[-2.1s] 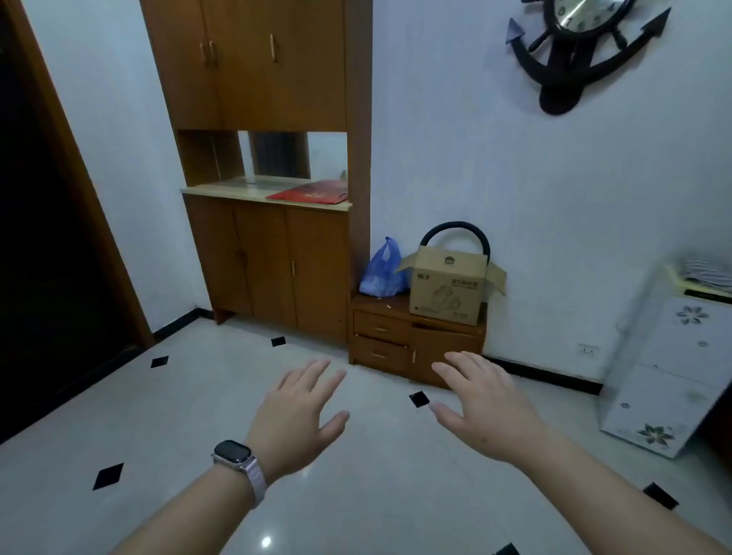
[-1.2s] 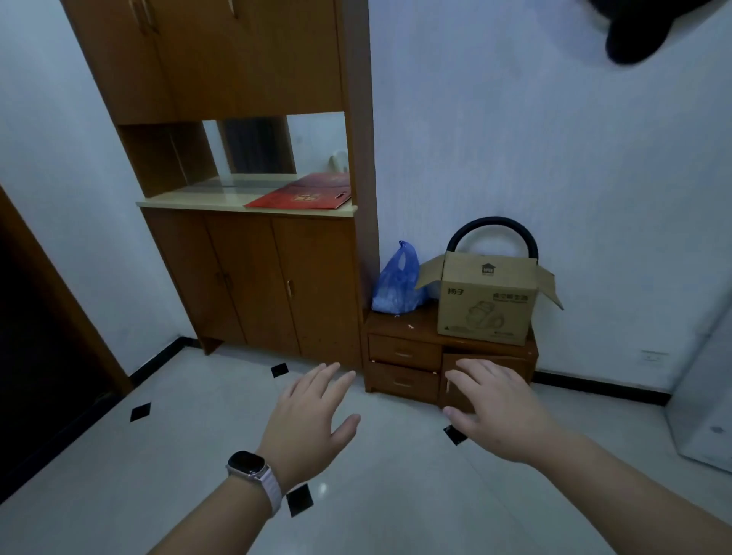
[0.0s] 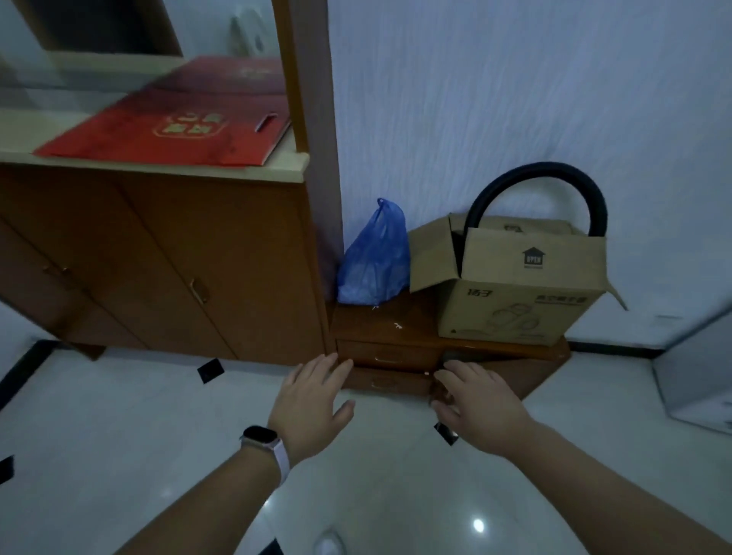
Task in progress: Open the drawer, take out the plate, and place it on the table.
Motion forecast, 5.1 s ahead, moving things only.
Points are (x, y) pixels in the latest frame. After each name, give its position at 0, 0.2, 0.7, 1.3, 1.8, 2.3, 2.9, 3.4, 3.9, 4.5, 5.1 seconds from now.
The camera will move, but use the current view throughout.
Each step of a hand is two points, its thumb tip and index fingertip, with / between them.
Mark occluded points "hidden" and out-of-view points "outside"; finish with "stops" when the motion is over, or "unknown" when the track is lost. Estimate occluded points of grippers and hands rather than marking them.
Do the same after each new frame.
wooden drawer with metal handle: (387, 356) (387, 356) (387, 356) (387, 356) (387, 356) (393, 381) (390, 406) (389, 411) (388, 420) stops
left hand: (352, 404)/(347, 368) (355, 369)/(353, 340) (370, 355)/(367, 337) (374, 349)/(377, 333) (367, 343)/(374, 332) (378, 356)/(374, 333) (375, 357)/(373, 333) (374, 359)/(374, 334) (373, 358)/(374, 334) (371, 362)/(373, 343) (367, 374)/(363, 371)
right hand: (433, 401)/(434, 375) (419, 368)/(420, 353) (395, 370)/(396, 354) (386, 375)/(385, 362) (390, 371)/(383, 364) (386, 401)/(383, 394) (384, 436)/(381, 421) (384, 438)/(381, 426) (382, 449)/(381, 434) (381, 441)/(376, 431) (402, 371)/(407, 367)

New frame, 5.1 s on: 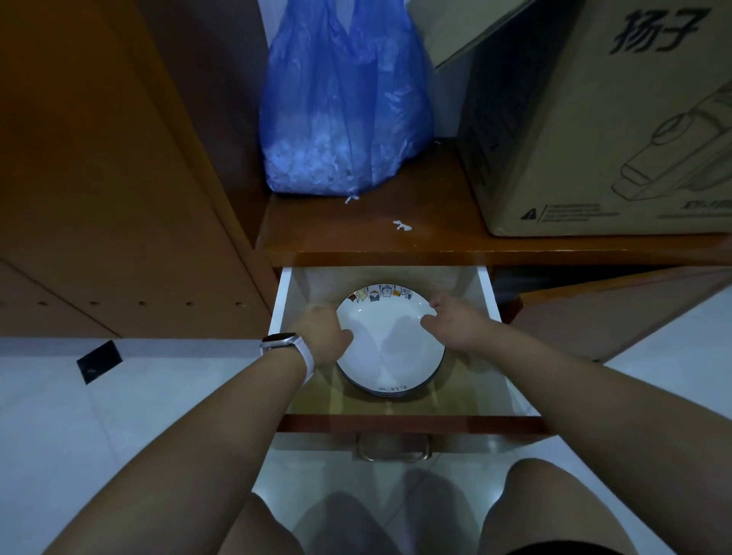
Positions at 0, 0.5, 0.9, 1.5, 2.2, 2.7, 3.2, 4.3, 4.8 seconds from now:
white plate with cartoon rim: (389, 339) (388, 339) (390, 339) (385, 339) (385, 322) (392, 328) (406, 338) hidden hidden
left hand: (345, 329)/(337, 325) (344, 331)/(336, 328) (349, 337)/(336, 348) (347, 333)/(329, 340) (341, 314)/(344, 322) (337, 330)/(343, 315) (344, 346)/(344, 319) outside unknown
right hand: (419, 314)/(426, 308) (430, 328)/(436, 322) (434, 333)/(436, 330) (431, 325)/(435, 332) (434, 317)/(433, 319) (441, 325)/(430, 314) (449, 347)/(439, 312) outside unknown

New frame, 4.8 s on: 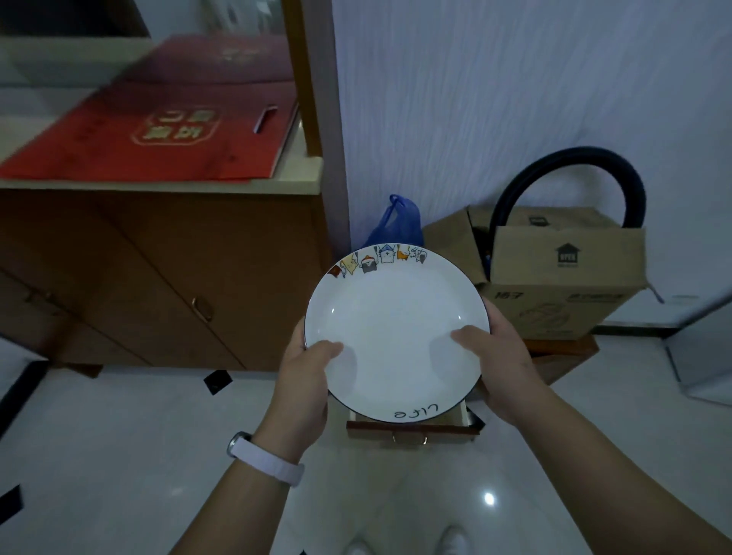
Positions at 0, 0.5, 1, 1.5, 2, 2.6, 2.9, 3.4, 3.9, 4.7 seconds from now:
white plate with cartoon rim: (397, 333) (379, 370) (404, 433) outside hidden hidden hidden hidden hidden hidden
left hand: (340, 349)/(336, 307) (309, 390)/(298, 340) (334, 502)/(304, 445) outside unknown
right hand: (452, 334)/(446, 299) (444, 352)/(429, 309) (434, 366)/(413, 334) outside unknown

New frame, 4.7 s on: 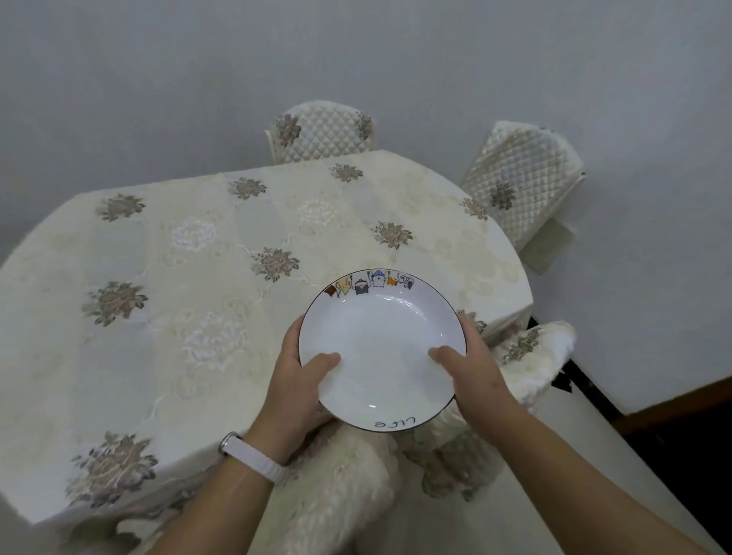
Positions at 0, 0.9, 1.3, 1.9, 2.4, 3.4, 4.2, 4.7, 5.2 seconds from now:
white plate with cartoon rim: (382, 349) (440, 276) (430, 287) (418, 299) (419, 302) (427, 293) (427, 293) hidden hidden
left hand: (339, 355)/(322, 312) (414, 280)/(398, 259) (409, 288)/(393, 277) (400, 299)/(386, 296) (397, 305)/(385, 300) (450, 292)/(436, 272) (697, 427)/(699, 404) outside unknown
right hand: (434, 354)/(429, 316) (470, 272)/(467, 253) (456, 280)/(451, 265) (441, 291)/(436, 278) (443, 290)/(437, 281) (480, 286)/(476, 279) outside outside unknown

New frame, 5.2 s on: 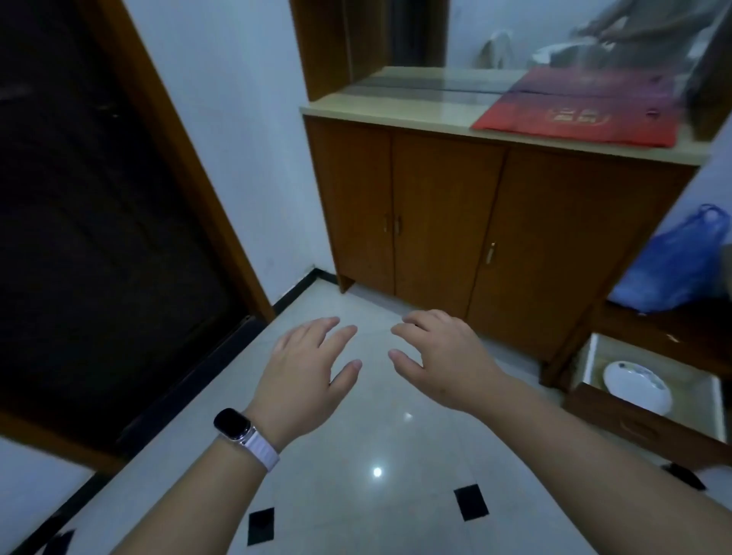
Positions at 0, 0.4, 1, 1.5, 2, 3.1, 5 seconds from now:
left hand: (359, 358)/(355, 325) (456, 310)/(453, 292) (579, 269)/(588, 260) (680, 292)/(685, 284) outside (702, 318)/(692, 316) (611, 373)/(599, 375)
right hand: (391, 350)/(392, 329) (491, 315)/(494, 302) (633, 300)/(644, 310) outside outside outside (679, 405)/(678, 410)

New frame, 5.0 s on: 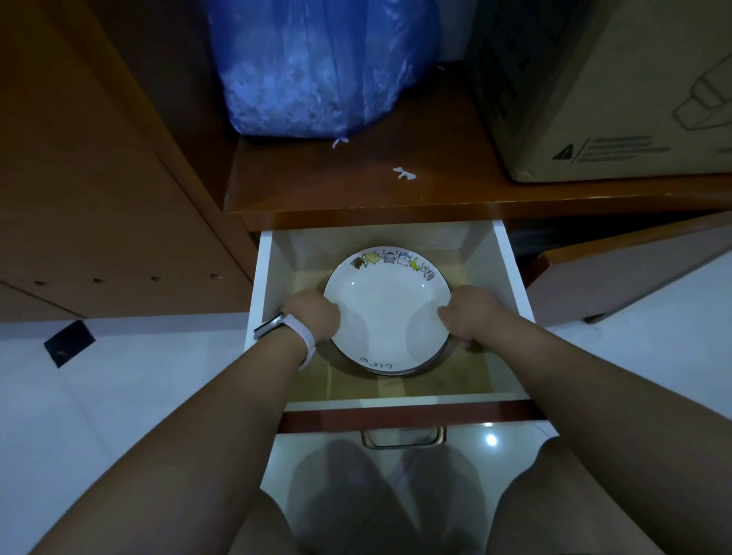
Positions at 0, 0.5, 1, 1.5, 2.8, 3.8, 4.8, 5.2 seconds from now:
white plate with cartoon rim: (388, 309) (389, 298) (385, 307) (429, 197) hidden hidden hidden hidden
left hand: (329, 302)/(318, 315) (325, 300)/(319, 314) (313, 312)/(321, 281) (307, 218)/(313, 123) unknown
right hand: (452, 312)/(455, 319) (456, 289)/(470, 300) (448, 301)/(448, 277) (542, 204)/(540, 113) unknown

